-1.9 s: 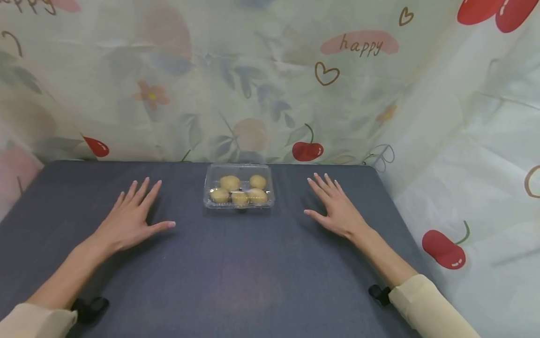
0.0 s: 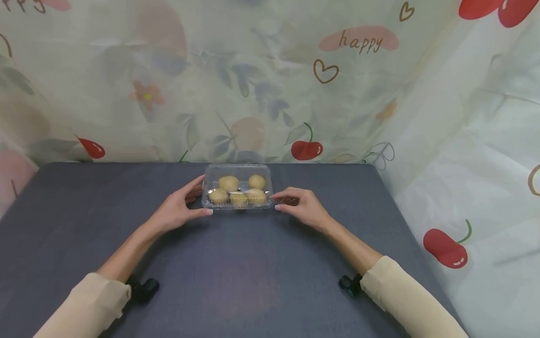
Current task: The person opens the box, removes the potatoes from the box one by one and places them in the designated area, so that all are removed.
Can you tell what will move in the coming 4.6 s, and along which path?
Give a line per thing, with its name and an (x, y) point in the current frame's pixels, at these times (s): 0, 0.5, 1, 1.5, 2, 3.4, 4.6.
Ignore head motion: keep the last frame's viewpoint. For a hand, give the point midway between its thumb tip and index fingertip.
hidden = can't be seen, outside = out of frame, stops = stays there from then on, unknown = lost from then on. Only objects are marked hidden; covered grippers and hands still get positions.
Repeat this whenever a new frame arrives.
clear plastic box lid: (238, 183) (238, 184) (237, 184) (237, 184) (238, 182) (239, 174) (240, 157)
right hand: (274, 202) (269, 203) (269, 202) (269, 203) (270, 201) (273, 190) (274, 160)

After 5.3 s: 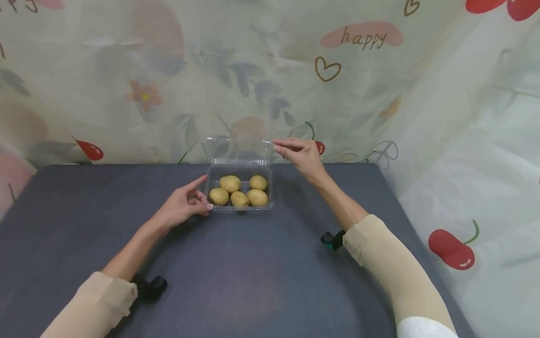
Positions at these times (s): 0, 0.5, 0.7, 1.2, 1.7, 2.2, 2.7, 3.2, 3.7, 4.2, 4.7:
clear plastic box lid: (239, 150) (240, 146) (240, 145) (241, 141) stops
right hand: (275, 147) (275, 138) (275, 135) (275, 130) (278, 131) (278, 143) (276, 157) (271, 169) (265, 176) (257, 179) (258, 179)

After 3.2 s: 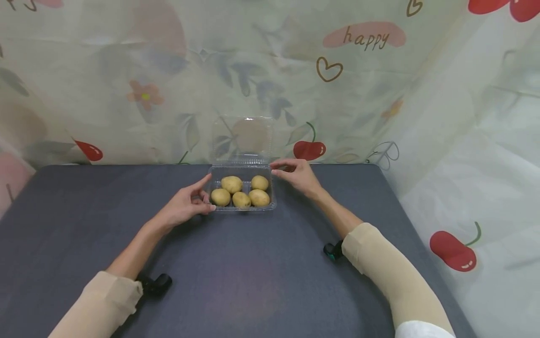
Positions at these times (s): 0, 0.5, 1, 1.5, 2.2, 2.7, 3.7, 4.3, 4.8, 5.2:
small yellow potato: (259, 183) (259, 183) (259, 183) (259, 183) (258, 184) (259, 183) (265, 173) (275, 170) (285, 169) (293, 166)
right hand: (272, 169) (265, 177) (258, 179) (259, 180) (257, 182) (258, 182) (264, 172) (275, 170) (284, 168) (293, 166)

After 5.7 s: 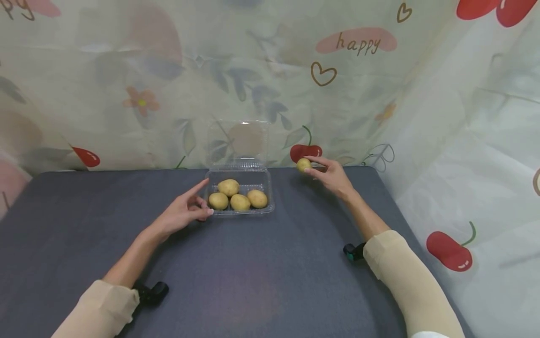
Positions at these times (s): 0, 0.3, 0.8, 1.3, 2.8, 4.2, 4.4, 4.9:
right hand: (303, 165) (307, 163) (309, 163) (306, 167) (310, 164) (277, 180) (274, 182) (265, 190)

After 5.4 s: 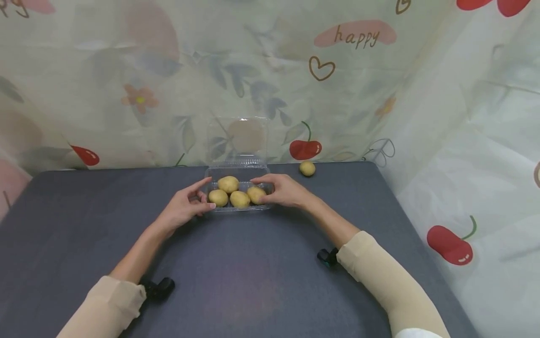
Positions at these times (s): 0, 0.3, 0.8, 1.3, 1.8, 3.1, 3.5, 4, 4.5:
oval yellow potato: (256, 195) (256, 196) (256, 194) (257, 190) (263, 175) (296, 172) (305, 168) (313, 167) (320, 164)
right hand: (255, 190) (251, 194) (250, 194) (252, 188) (259, 174) (290, 171) (299, 167) (307, 165) (315, 162)

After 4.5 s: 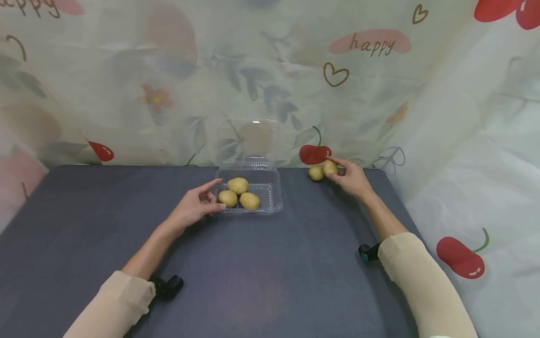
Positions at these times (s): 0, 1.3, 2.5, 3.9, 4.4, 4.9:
right hand: (325, 166) (326, 170) (325, 169) (292, 184) (281, 187) (270, 188)

